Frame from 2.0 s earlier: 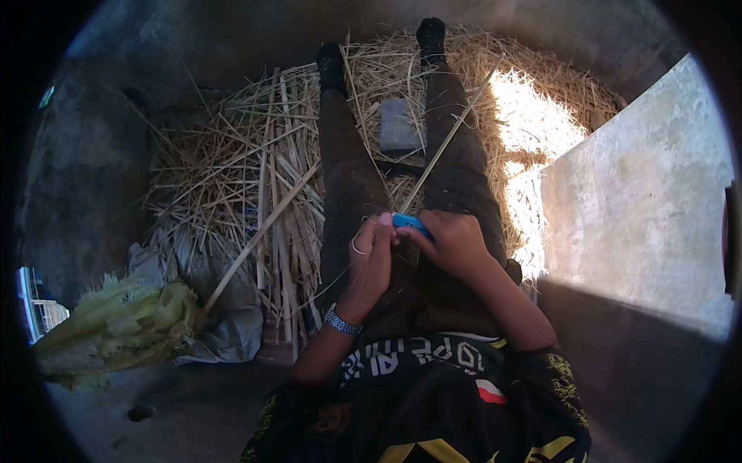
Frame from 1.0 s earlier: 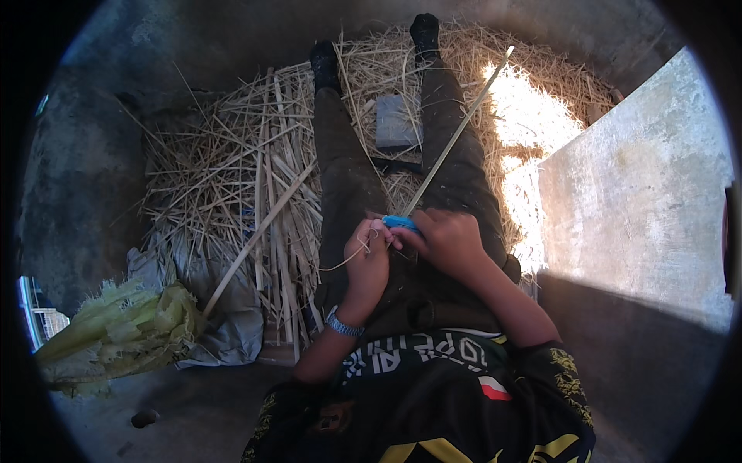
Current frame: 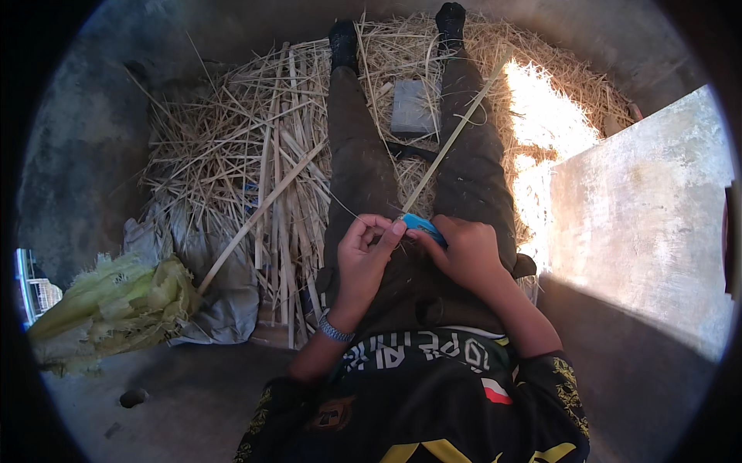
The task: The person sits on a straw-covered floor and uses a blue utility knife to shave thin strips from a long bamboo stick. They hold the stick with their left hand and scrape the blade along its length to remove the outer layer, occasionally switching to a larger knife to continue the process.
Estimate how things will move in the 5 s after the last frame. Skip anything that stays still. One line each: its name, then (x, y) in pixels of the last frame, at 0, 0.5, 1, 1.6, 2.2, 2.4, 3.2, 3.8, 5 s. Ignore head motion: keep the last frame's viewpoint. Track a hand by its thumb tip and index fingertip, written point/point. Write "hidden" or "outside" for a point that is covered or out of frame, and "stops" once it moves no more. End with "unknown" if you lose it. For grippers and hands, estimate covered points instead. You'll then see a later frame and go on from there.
long thin bamboo stick: (424, 181) (418, 182) (424, 197) (419, 187) (416, 193) (416, 194) (421, 198) (416, 211) (391, 241)
blue utility knife: (421, 226) (417, 227) (417, 228) (426, 210) (440, 181) (425, 197) (411, 202) (405, 210) (403, 225)
left hand: (395, 226)/(392, 225) (396, 230)/(389, 217) (370, 225)/(364, 215) (366, 218)/(358, 208) (368, 218)/(360, 207) (374, 219)/(367, 211) (367, 225)/(361, 221) (381, 229)/(374, 212) (384, 230)/(383, 222)
right hand: (418, 237)/(442, 236) (415, 240)/(438, 237) (420, 243)/(436, 234) (443, 229)/(431, 206) (452, 206)/(453, 198) (442, 213)/(453, 199) (427, 229)/(435, 207) (427, 226)/(440, 215) (424, 239)/(438, 231)

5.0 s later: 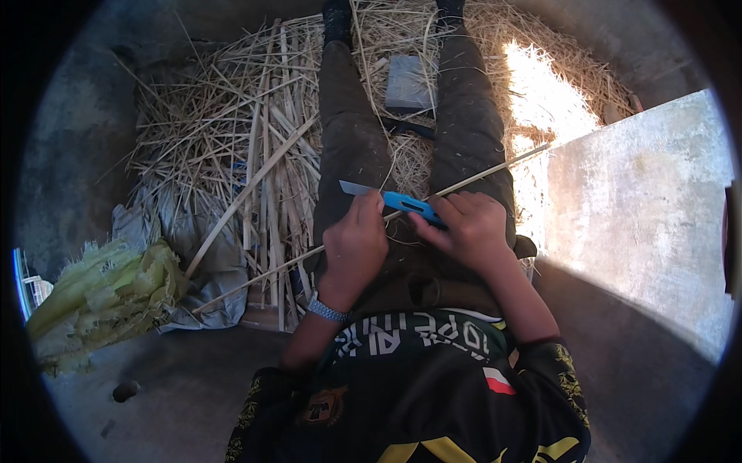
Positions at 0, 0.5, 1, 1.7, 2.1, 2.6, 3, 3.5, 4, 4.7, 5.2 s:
long thin bamboo stick: (386, 219) (390, 191) (370, 154) (373, 139) (392, 109) (422, 97) (420, 102) (429, 108) (298, 93) (417, 120) (403, 123)
blue utility knife: (399, 201) (453, 169) (451, 175) (460, 152) (422, 127) (451, 111) (543, 76) (535, 55) (503, 81) (482, 65) (466, 33)
left hand: (379, 207)/(378, 198) (349, 197)/(327, 174) (337, 189)/(311, 177) (351, 194)/(346, 184) (364, 185)/(368, 175) (369, 196)/(370, 188) (362, 210)/(371, 207) (356, 221)/(361, 217) (301, 222)/(301, 225) (361, 255)/(363, 254) (358, 247)/(361, 246)
right hand: (421, 217)/(436, 209) (466, 190)/(483, 184) (452, 187)/(462, 199) (466, 176)/(453, 165) (427, 143)/(425, 140) (454, 118)/(469, 120) (514, 53)/(495, 62) (490, 40)/(485, 50) (481, 74)/(492, 82) (479, 50)/(487, 63) (441, 43)/(452, 54)

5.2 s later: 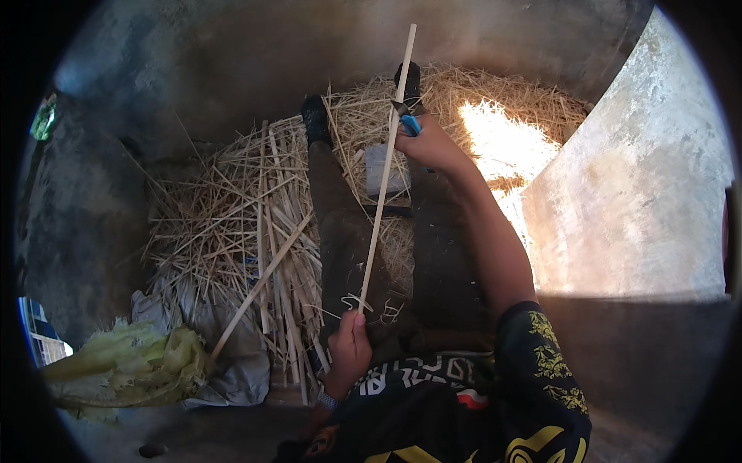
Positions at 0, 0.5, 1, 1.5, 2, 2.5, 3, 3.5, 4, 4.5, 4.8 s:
long thin bamboo stick: (379, 211) (386, 217) (391, 211) (392, 220) (325, 206) (269, 227) (218, 229) (229, 230) (218, 162) (334, 68) (328, 68)
blue utility knife: (410, 124) (422, 144) (427, 138) (426, 140) (387, 180) (381, 219) (384, 224) (375, 225) (382, 234) stops
large black knife: (388, 211) (388, 211) (388, 211) (388, 211) (388, 211) (388, 211) (388, 211) (384, 211) (380, 211) (423, 100) (417, 111)
left hand: (360, 317)/(363, 316) (365, 316)/(367, 314) (365, 312)/(366, 313) (368, 312)/(370, 315) (315, 277)/(316, 280) (271, 222)/(271, 230) (286, 195)/(284, 197) (303, 195)/(299, 197) (283, 156)/(285, 160) (329, 79)/(330, 86) (322, 79)/(323, 79)
right hand: (396, 136)/(406, 143) (437, 148)/(436, 147) (419, 147)/(427, 150) (437, 144)/(439, 143) (382, 187)/(394, 189) (397, 232)/(403, 223) (406, 201)/(413, 203) (388, 232)/(394, 225) (398, 211)/(416, 210) (420, 150)/(424, 154) (410, 157)/(412, 170)

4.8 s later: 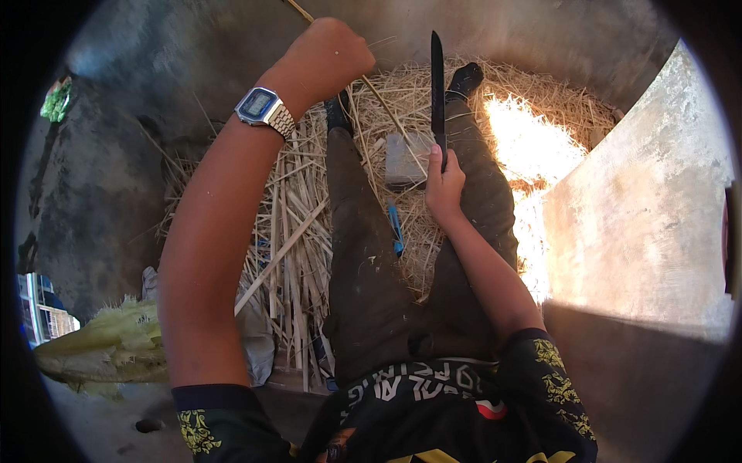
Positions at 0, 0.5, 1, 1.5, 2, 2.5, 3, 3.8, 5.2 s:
long thin bamboo stick: (343, 53) (321, 52) (350, 46) (344, 48) (289, 57) (284, 62) (294, 55) (300, 59) (310, 59)
large black knife: (437, 102) (416, 108) (413, 136) (413, 156) (426, 118) (419, 103) (416, 154) (419, 165) (434, 106)
left hand: (336, 65)/(337, 64) (342, 71)/(331, 65) (355, 70)/(348, 65) (352, 61)/(343, 62) (320, 78)/(308, 73) (318, 82)/(302, 78) (329, 80)/(315, 74) (327, 86)/(314, 79) (323, 75)/(304, 65)
right hand: (427, 150)/(429, 164) (411, 158)/(417, 167) (419, 160)/(416, 183) (412, 174)/(426, 186) (418, 164)/(424, 173) (413, 149)/(417, 160) (416, 175)/(422, 191) (413, 186)/(418, 202) (420, 156)/(408, 178)

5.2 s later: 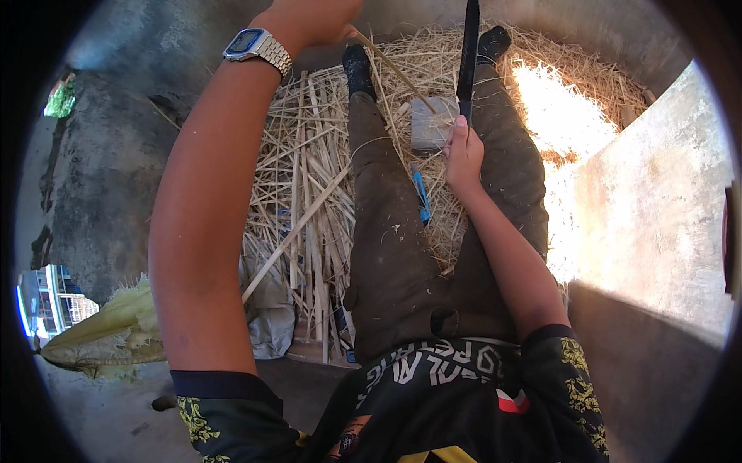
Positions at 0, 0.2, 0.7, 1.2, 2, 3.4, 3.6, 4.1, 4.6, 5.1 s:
long thin bamboo stick: (330, 17) (349, 10) (375, 6) (378, 8) (359, 6) (351, 5) (364, 6) (325, 16) (338, 12) (334, 10)
large black knife: (467, 67) (447, 119) (464, 83) (471, 55) (463, 76) (461, 88) (459, 120) (457, 87) (452, 112) (449, 75)
left hand: (345, 33)/(324, 24) (365, 29)/(346, 18) (380, 21)/(367, 12) (377, 18)/(367, 7) (370, 24)/(358, 13) (369, 29)/(353, 21) (380, 26)/(365, 18) (353, 39)/(348, 31) (366, 42)/(351, 35) (370, 37)/(349, 30)
right hand: (452, 120)/(439, 143) (450, 137)/(453, 165) (466, 121)/(458, 152) (466, 115)/(457, 144) (463, 122)/(452, 152) (452, 127)/(445, 155) (456, 132)/(457, 165) (461, 120)/(455, 151) (445, 122)/(445, 149) (447, 125)/(445, 157)

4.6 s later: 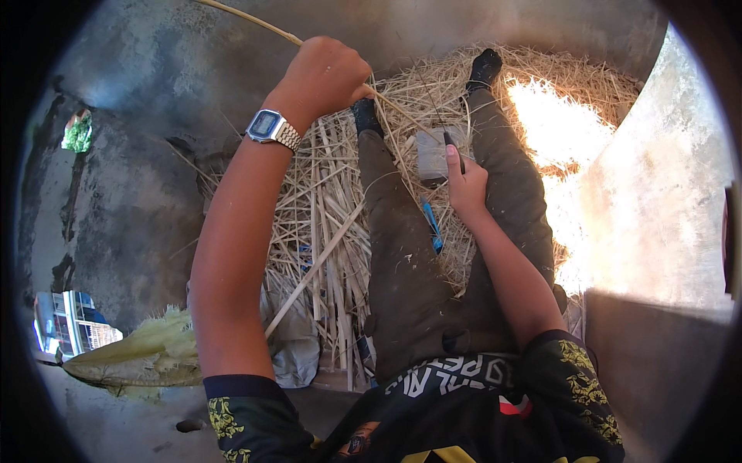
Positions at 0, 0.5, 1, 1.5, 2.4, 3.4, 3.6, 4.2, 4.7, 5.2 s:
long thin bamboo stick: (332, 63) (327, 62) (343, 54) (349, 52) (343, 63) (264, 141) (277, 222) (348, 187) (389, 180) (432, 172)
blue utility knife: (431, 222) (431, 222) (431, 222) (431, 222) (431, 222) (431, 222) (428, 219) (425, 219) (434, 193) (457, 114)
large black knife: (450, 142) (442, 107) (442, 116) (436, 140) (431, 147) (445, 171) stops
left hand: (360, 89)/(346, 83) (363, 84)/(344, 79) (373, 78)/(353, 70) (377, 74)/(358, 64) (374, 78)/(353, 67) (344, 138)/(317, 143) (306, 207)/(293, 219) (351, 256)/(366, 231) (369, 233)/(390, 204) (414, 227)/(427, 204)
right hand: (443, 154)/(448, 179) (446, 156)/(449, 186) (455, 158)/(455, 191) (446, 163)/(448, 193) (442, 167)/(445, 195) (430, 221)/(432, 215) (435, 239)/(441, 237) (439, 236)/(441, 228) (436, 202)/(444, 199) (440, 124)/(439, 139)

